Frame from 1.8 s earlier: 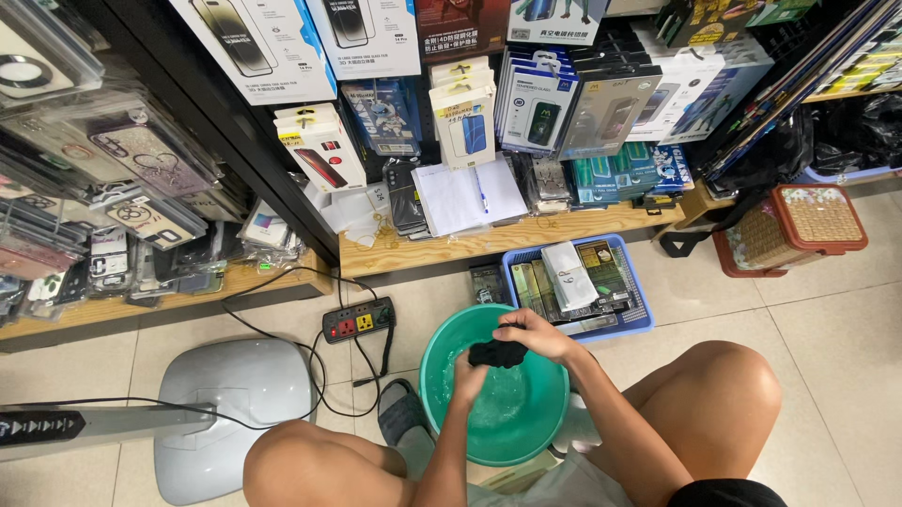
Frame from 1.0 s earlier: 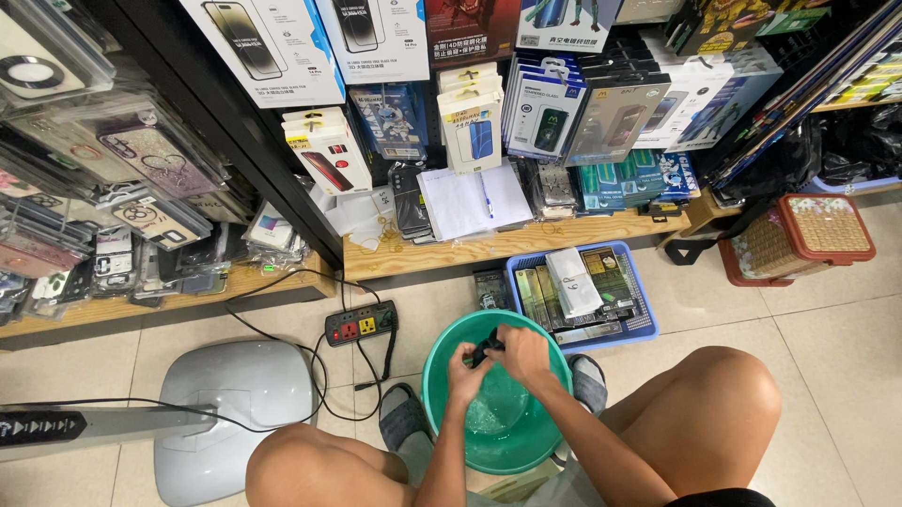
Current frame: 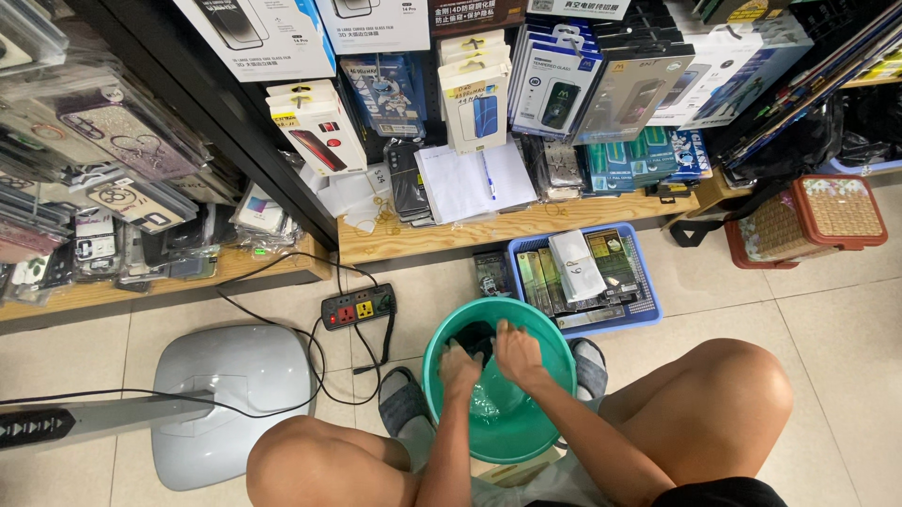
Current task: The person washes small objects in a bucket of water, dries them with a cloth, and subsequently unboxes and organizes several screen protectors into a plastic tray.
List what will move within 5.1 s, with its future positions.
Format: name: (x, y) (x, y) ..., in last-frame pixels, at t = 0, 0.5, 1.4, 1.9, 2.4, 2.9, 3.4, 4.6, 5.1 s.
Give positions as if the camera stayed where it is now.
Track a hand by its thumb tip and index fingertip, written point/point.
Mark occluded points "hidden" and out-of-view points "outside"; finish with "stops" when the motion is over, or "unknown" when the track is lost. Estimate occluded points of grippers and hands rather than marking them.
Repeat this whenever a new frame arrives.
dark cloth: (476, 339) (481, 351) (507, 343) (484, 346) (481, 337) (489, 350) (485, 354) (491, 374) (493, 363)
left hand: (475, 345)/(465, 350) (479, 359)/(469, 342) (487, 352)/(486, 339) (484, 354)/(484, 331) (487, 343)/(465, 326) (471, 332)/(492, 336) (459, 329)/(464, 329) (479, 339)/(484, 334) (476, 331)/(484, 333)
right hand: (495, 342)/(503, 331) (480, 378)/(485, 376) (538, 326)/(551, 330) (494, 368)/(507, 344) (495, 349)/(492, 331) (510, 352)/(502, 327) (495, 366)/(498, 342) (498, 381)/(503, 386) (492, 386)/(502, 379)

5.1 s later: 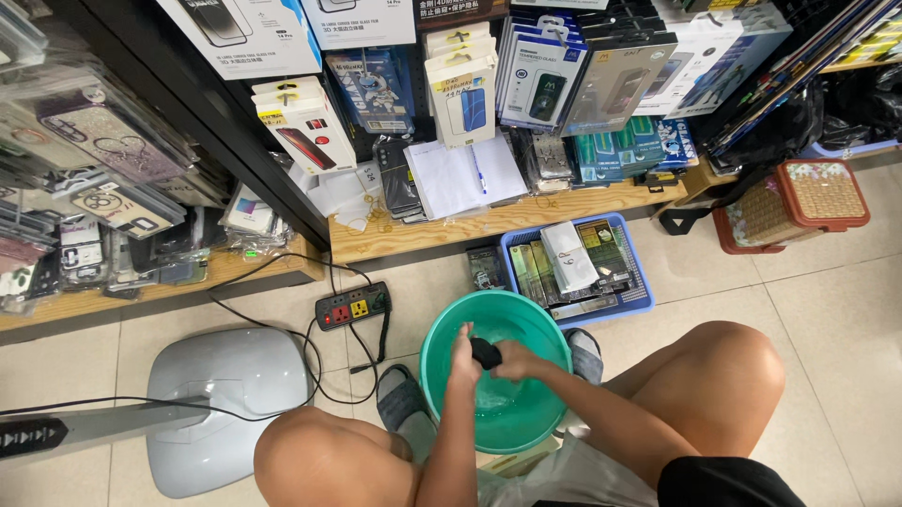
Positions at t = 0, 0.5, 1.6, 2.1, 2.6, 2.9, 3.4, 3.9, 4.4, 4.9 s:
dark cloth: (485, 353) (485, 349) (485, 368) (487, 355) (497, 361) (488, 369) (481, 368) (498, 369) (490, 369) (484, 378)
left hand: (467, 323)/(475, 325) (446, 312)/(468, 298) (459, 325)/(476, 324) (471, 323)/(470, 323) (485, 376)/(495, 338) (479, 374)/(480, 364) (483, 384)/(480, 358) (486, 370)/(505, 345) (491, 372)/(491, 354) (478, 387)/(476, 385)
right hand: (484, 376)/(494, 369) (489, 345)/(486, 362) (481, 377)/(491, 382) (489, 368)/(499, 364) (484, 363)/(484, 367) (480, 395)/(500, 387) (485, 382)/(493, 376) (485, 361)/(487, 371) (482, 389)/(491, 378) (490, 386)/(492, 376)

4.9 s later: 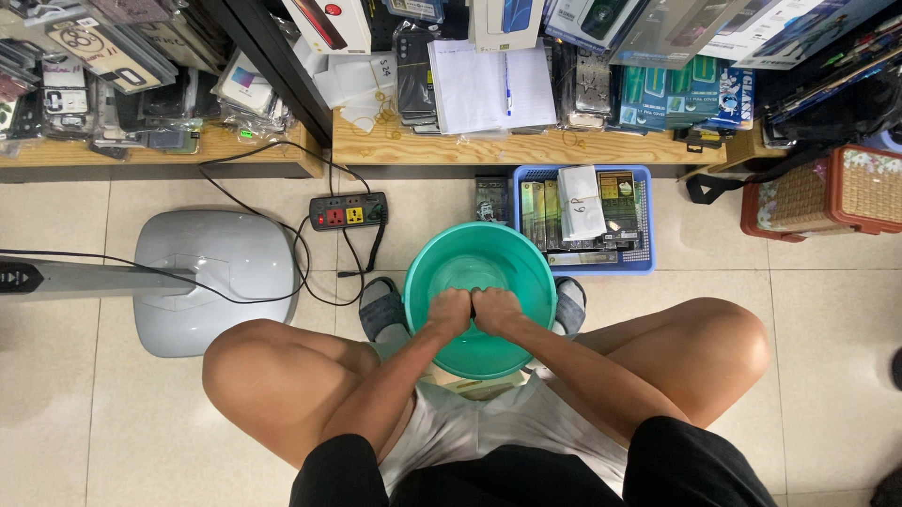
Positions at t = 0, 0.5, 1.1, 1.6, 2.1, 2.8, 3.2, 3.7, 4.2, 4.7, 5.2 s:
dark cloth: (472, 303) (467, 300) (499, 291) (476, 297) (479, 294) (480, 284) (447, 320) (425, 315) (433, 330) (435, 296) (454, 242)
green plastic bucket: (479, 300) (479, 300) (479, 300) (479, 300) (479, 300) (479, 300) (477, 297) (478, 297) (473, 293) (605, 222) (763, 231)
left hand: (465, 310)/(464, 308) (483, 316)/(481, 311) (475, 299)/(496, 271) (469, 286)/(471, 291) (475, 314)/(468, 314) (496, 296)/(476, 289) (441, 329)/(433, 319) (426, 319)/(410, 314) (442, 337)/(416, 325) (437, 294)/(433, 292) (455, 246)/(434, 244)
right hand: (476, 312)/(481, 303) (480, 291)/(470, 287) (485, 290)/(491, 298) (471, 309)/(482, 311) (490, 297)/(496, 297) (483, 295)/(491, 256) (519, 226)/(529, 240) (517, 223)/(531, 212) (489, 278)/(511, 292) (748, 180)/(761, 218) unknown

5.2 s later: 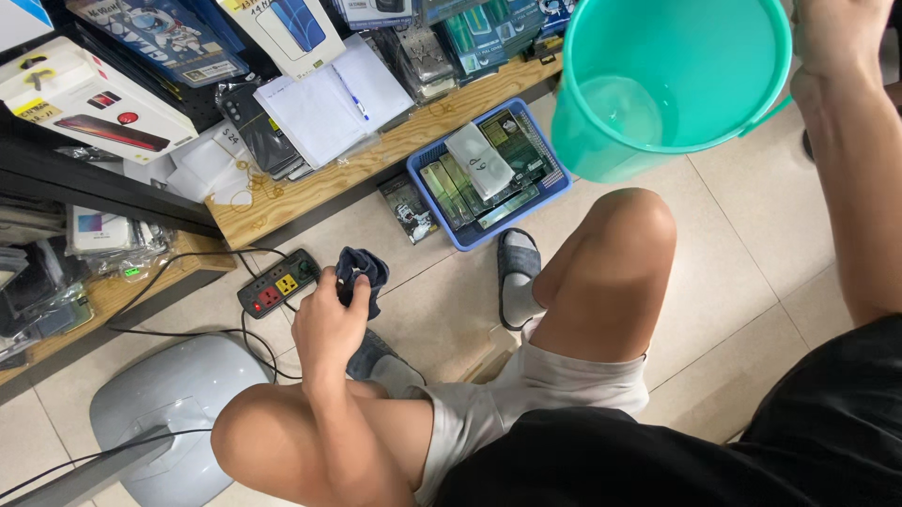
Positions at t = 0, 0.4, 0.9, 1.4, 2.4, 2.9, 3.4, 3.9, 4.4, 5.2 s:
dark cloth: (361, 277) (371, 274) (390, 242) (404, 235) (343, 149) (371, 119) (341, 97) (338, 116) (297, 128) (315, 167)
green plastic bucket: (613, 118) (682, 84) (640, 100) (628, 106) stops
left hand: (362, 281)/(345, 289) (368, 280)/(358, 292) (389, 245)/(379, 262) (398, 228)/(387, 239) (257, 151)/(279, 164) (374, 160)/(379, 143) (300, 144)/(307, 127) (284, 149)/(269, 169) (228, 155)/(239, 132) (309, 182)/(245, 133)

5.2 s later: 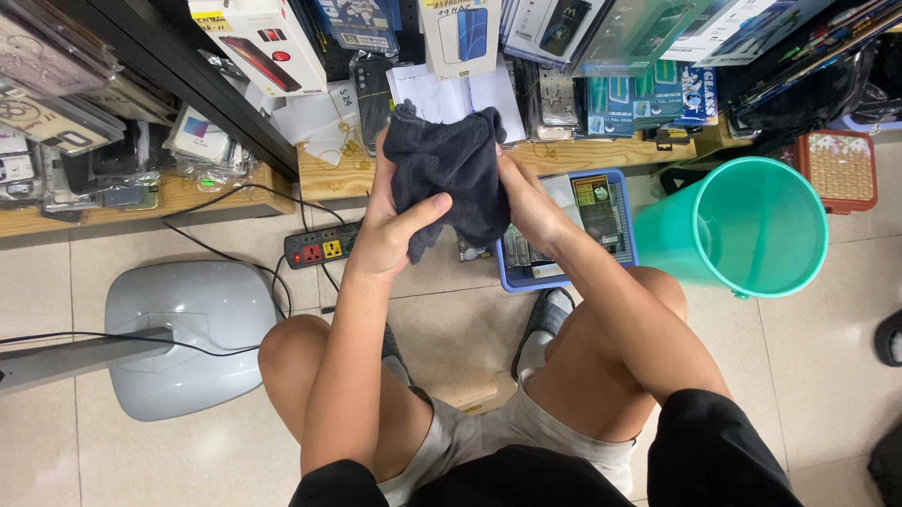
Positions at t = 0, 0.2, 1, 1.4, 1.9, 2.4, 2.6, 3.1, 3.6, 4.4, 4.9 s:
dark cloth: (448, 176) (451, 193) (534, 168) (506, 199) (477, 161) (485, 153) (498, 147) (487, 118) (492, 136) (505, 146) (504, 132)
left hand: (444, 192)/(409, 125) (443, 184)/(408, 119) (450, 161)/(474, 190) (442, 134)/(461, 143) (368, 139)/(368, 190) (378, 150)/(369, 186) (367, 125)/(340, 177) (342, 120)/(349, 119) (336, 122)/(345, 117) (329, 119)/(339, 154) (379, 134)/(362, 105)
right hand: (496, 138)/(477, 145) (499, 150)/(447, 174) (542, 178)/(534, 144) (542, 231)/(529, 198) (577, 121)/(567, 146) (585, 120)/(588, 133) (587, 120)/(635, 151) (626, 97)/(622, 95) (636, 96)/(647, 107) (664, 89)/(661, 92) (644, 82)/(666, 58)

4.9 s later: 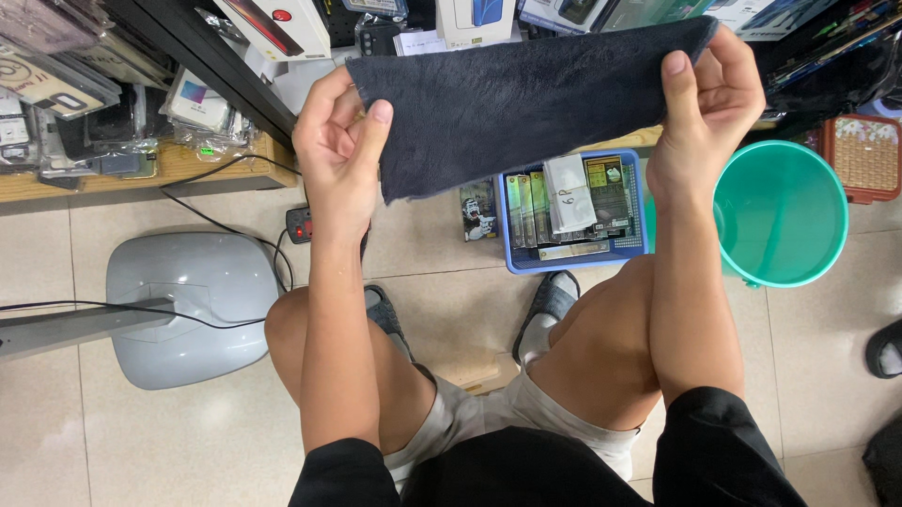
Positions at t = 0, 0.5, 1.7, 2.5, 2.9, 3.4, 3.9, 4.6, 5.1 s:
dark cloth: (519, 107) (482, 136) (461, 160) (524, 110) (615, 79) (863, 99) (882, 156) (849, 150) (847, 152)
green and black screen protector box: (607, 189) (607, 189) (607, 189) (607, 189) (607, 189) (607, 189) (607, 189) (607, 189) (630, 194)
left hand: (384, 105)/(367, 73) (483, 160)/(474, 110) (442, 138)/(449, 125) (502, 89)/(498, 65) (682, 92)/(711, 57) (814, 189)/(817, 141) (597, 229)/(599, 225) (590, 228)/(616, 208) (618, 178)/(623, 164)
right hand: (674, 56)/(700, 29) (500, 142)/(502, 95) (512, 166)/(508, 127) (563, 96)/(579, 84) (701, 101)/(663, 105) outside outside outside outside

